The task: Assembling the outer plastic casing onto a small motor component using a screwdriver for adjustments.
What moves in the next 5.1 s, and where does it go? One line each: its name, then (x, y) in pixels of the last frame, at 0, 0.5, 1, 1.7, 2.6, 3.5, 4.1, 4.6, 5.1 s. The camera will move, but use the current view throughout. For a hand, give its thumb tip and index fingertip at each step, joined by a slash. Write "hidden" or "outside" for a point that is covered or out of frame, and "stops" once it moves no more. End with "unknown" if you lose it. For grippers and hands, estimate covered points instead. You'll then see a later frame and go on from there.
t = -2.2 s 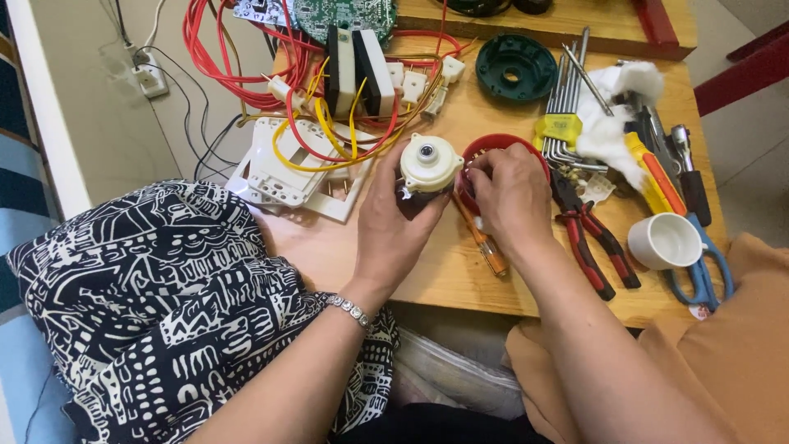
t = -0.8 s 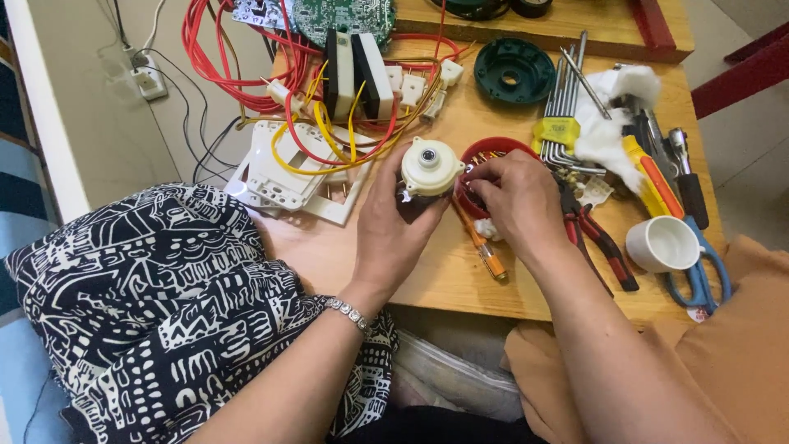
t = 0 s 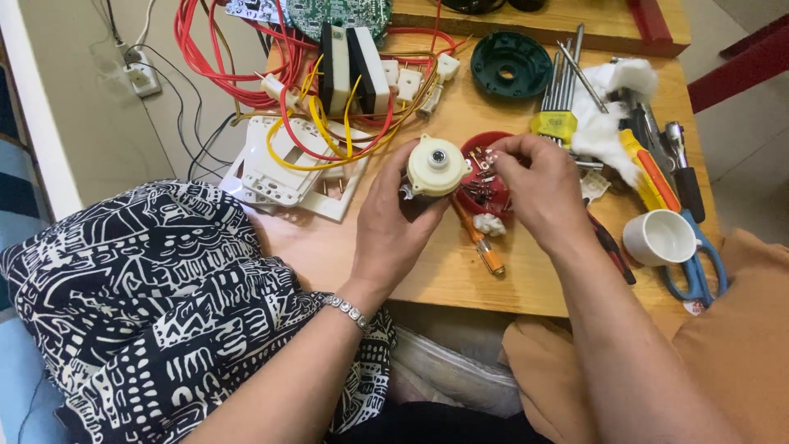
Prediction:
right hand: (494, 158)/(488, 153) (496, 154)/(491, 147) (487, 156)/(486, 151) (478, 158)/(480, 154) (478, 152)/(476, 148) (476, 163)/(476, 154) (488, 158)/(482, 147) (474, 155)/(473, 144) (475, 152)/(477, 148)

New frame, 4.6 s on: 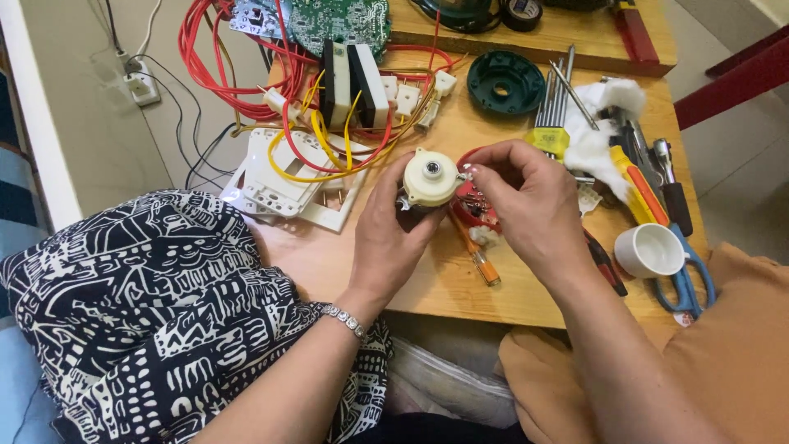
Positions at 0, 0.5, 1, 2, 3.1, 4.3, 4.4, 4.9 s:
right hand: (470, 169)/(469, 159) (471, 166)/(473, 163) (504, 176)/(502, 165) (478, 181)/(479, 174) (462, 169)/(458, 164) (472, 164)/(467, 160) (469, 171)/(465, 166) (472, 176)/(463, 167)

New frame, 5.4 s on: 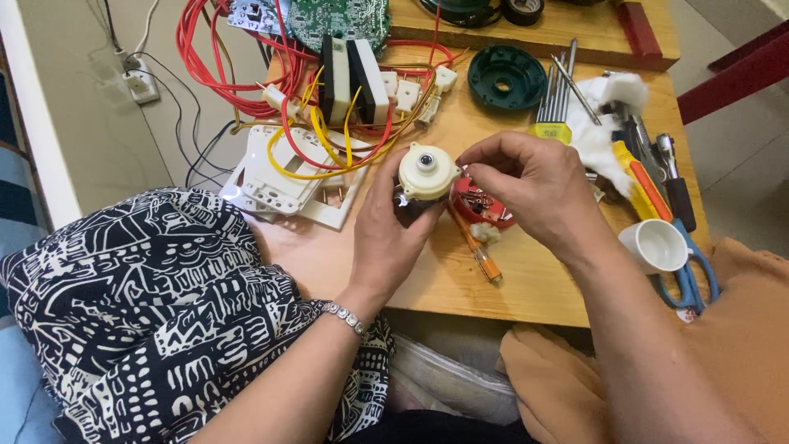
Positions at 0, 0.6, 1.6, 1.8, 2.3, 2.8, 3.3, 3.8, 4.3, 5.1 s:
right hand: (474, 171)/(465, 159) (473, 177)/(479, 157) (466, 178)/(475, 157) (465, 177)/(470, 158) (464, 172)/(463, 163) (465, 171)/(461, 168) (465, 160)/(458, 167) (462, 169)/(465, 170) (458, 167)/(463, 169) (492, 159)/(485, 167)

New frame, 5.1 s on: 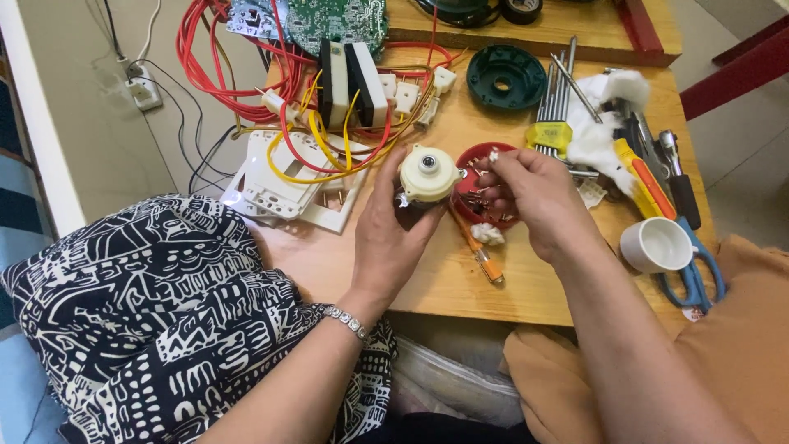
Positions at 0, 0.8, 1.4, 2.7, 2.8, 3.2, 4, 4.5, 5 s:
left hand: (446, 207)/(401, 140) (455, 215)/(400, 143) (451, 211)/(405, 161) (450, 208)/(409, 167) stops
right hand: (491, 159)/(484, 167) (458, 214)/(453, 177) (506, 194)/(489, 164) (523, 190)/(494, 179) (531, 192)/(502, 182) (517, 197)/(490, 200) (524, 200)/(489, 190) (544, 194)/(507, 187) (548, 196)/(519, 198)

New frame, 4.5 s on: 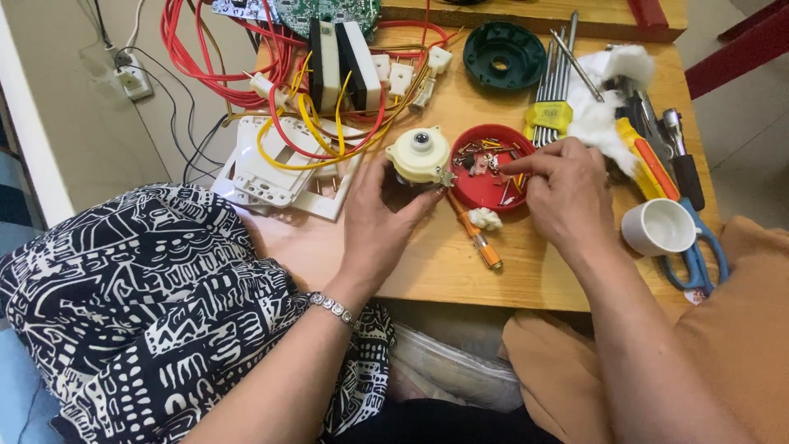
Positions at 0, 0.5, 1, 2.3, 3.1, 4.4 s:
right hand: (542, 177)/(505, 171) (547, 179)/(517, 182) (553, 179)/(528, 181) (536, 180)/(504, 159) (543, 174)/(507, 177) (495, 182)/(496, 179)

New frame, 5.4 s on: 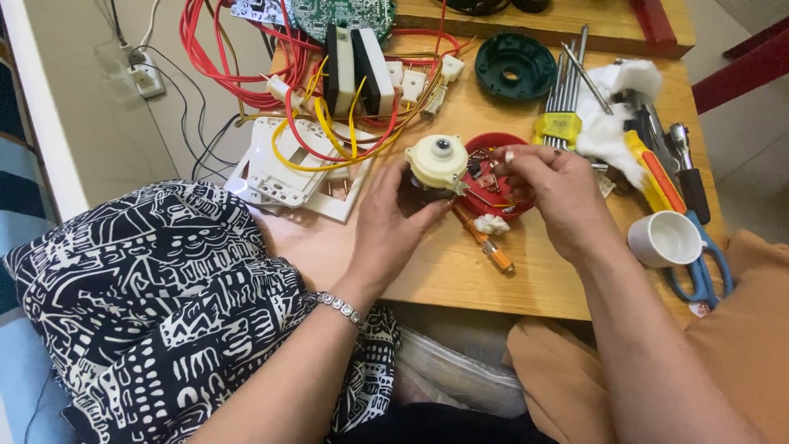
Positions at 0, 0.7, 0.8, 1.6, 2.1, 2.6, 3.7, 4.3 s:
right hand: (508, 161)/(500, 152) (476, 132)/(478, 124) (473, 133)/(476, 126) (479, 133)/(483, 131) (462, 139)/(469, 134) (464, 136)/(470, 134) (473, 146)/(474, 136) (472, 150)/(474, 141)

